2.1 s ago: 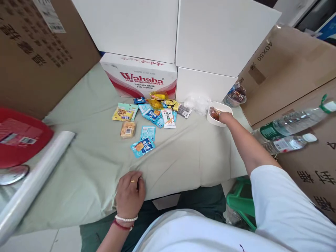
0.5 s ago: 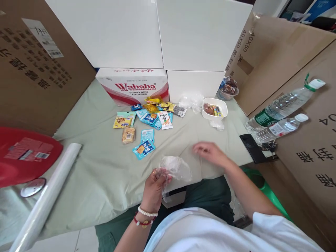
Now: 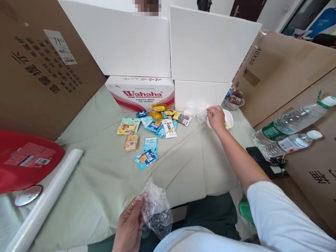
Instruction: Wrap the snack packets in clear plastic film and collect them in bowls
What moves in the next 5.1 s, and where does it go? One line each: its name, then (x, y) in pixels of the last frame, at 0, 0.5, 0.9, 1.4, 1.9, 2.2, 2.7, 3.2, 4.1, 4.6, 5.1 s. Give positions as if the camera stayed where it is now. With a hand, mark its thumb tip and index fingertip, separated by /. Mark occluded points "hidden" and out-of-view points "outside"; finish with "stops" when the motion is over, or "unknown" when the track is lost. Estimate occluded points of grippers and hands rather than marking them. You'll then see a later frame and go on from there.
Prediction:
clear plastic film sheet: (156, 209) (157, 187) (170, 187) (177, 186) (169, 183) (177, 174) (178, 176) (162, 179) (178, 168) (182, 172) (183, 174)
left hand: (144, 196)/(145, 199) (139, 188)/(145, 175) (166, 192)/(164, 185) (153, 199)/(151, 200) (177, 210)/(180, 198) (163, 189)/(165, 191) (160, 181)/(161, 183) (125, 179)/(125, 185) (151, 180)/(154, 177) (154, 185)/(155, 173) (156, 198)/(161, 189)
right hand: (208, 113)/(205, 112) (195, 117)/(196, 113) (180, 178)/(180, 175) (195, 155)/(198, 153) (194, 154)/(197, 153) (203, 158)/(205, 154) (176, 178)/(179, 179) (189, 170)/(193, 172) (203, 161)/(207, 162) (205, 150)/(202, 148) (159, 199)/(150, 189)

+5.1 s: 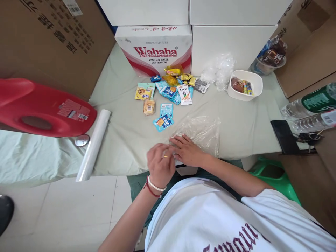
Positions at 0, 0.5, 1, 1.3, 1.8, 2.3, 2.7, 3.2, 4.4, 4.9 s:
bunch of blue snack packets: (165, 118) (165, 118) (165, 118) (165, 118) (163, 119) (172, 97) (158, 123) (161, 125) hidden (169, 91)
left hand: (173, 152)/(177, 146) (177, 139)/(176, 128) (183, 145)/(174, 130) stops
right hand: (175, 155)/(167, 147) (200, 165)/(191, 157) (210, 146)/(205, 136) (212, 120)/(210, 115) (171, 111)/(161, 111) (175, 100)/(173, 96) (157, 124)/(155, 118) (162, 126)/(159, 121) unknown

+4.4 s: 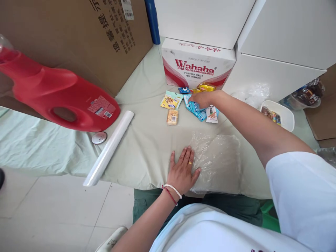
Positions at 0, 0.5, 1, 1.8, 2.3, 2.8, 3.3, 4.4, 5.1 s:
clear plastic film sheet: (216, 162) (216, 162) (216, 162) (216, 162) (216, 162) (216, 162) (214, 155) (212, 147) (226, 154)
bunch of blue snack packets: hidden (193, 105) (227, 106) (219, 152) (208, 155) (210, 155) (210, 155) (210, 155) (214, 150)
left hand: (200, 169)/(195, 151) (200, 169)/(194, 151) (199, 169)/(194, 151) (199, 167)/(191, 148) (199, 167)/(191, 148) (196, 164)/(193, 149) (183, 165)/(195, 156) (192, 143)/(186, 137) (212, 155)/(215, 151)

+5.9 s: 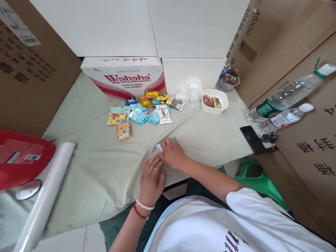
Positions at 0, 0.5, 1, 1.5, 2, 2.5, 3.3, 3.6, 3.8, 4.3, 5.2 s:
clear plastic film sheet: (165, 145) (183, 131) (212, 97) stops
clear plastic film sheet: (194, 96) (194, 96) (194, 96) (193, 94) (187, 125) (183, 157) (168, 159) (170, 163) (172, 168) (175, 167) (168, 154)
bunch of blue snack packets: (165, 145) (184, 131) (212, 97) stops
left hand: (161, 171)/(166, 161) (145, 166)/(147, 164) (147, 166)/(148, 163) (147, 167)/(148, 163) (150, 167)/(150, 166) (173, 158)/(173, 151) (153, 163)/(156, 162) (159, 168)/(152, 153) (164, 154)/(163, 151) (161, 154)/(167, 161) (159, 160)/(153, 147)
right hand: (158, 152)/(162, 147) (191, 127)/(187, 121) (220, 95)/(219, 96) (195, 106)/(194, 106) (201, 132)/(202, 133) (186, 175)/(181, 174) (181, 153)/(183, 150) (179, 159)/(181, 158) (182, 163)/(184, 162) (174, 155)/(175, 154) (190, 134)/(190, 136)

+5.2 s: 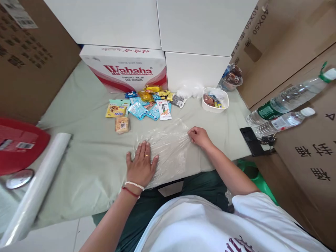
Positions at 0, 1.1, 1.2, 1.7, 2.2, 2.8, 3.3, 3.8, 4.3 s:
clear plastic film sheet: (165, 150) (172, 154) stops
bunch of blue snack packets: (153, 113) (153, 113) (153, 113) (153, 113) (153, 114) (139, 111) (150, 113) (185, 110) (172, 109)
right hand: (189, 132)/(189, 134) (190, 90)/(192, 81) (186, 96)/(187, 84) (191, 144)/(188, 136) (159, 114)/(150, 110) (140, 114)/(142, 110) (154, 116)/(148, 109) (183, 112)/(184, 107) (171, 114)/(170, 105)

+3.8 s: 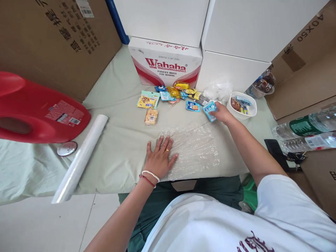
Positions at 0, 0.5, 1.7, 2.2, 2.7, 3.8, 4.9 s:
clear plastic film sheet: (190, 150) (190, 150) (190, 150) (190, 150) (187, 154) (190, 140) (190, 146)
bunch of blue snack packets: (211, 111) (196, 107) (187, 148) (187, 144) (190, 147) stops
left hand: (176, 154)/(174, 140) (176, 154)/(174, 140) (177, 154)/(171, 138) (177, 154)/(170, 138) (159, 166)/(175, 158) (167, 142)/(163, 136) (190, 154)/(195, 146)
right hand: (209, 113)/(209, 107) (195, 112)/(195, 104) (189, 150)/(183, 147) (200, 145)/(195, 136) (214, 168)/(208, 168) (192, 128)/(193, 118) (203, 150)/(196, 146)

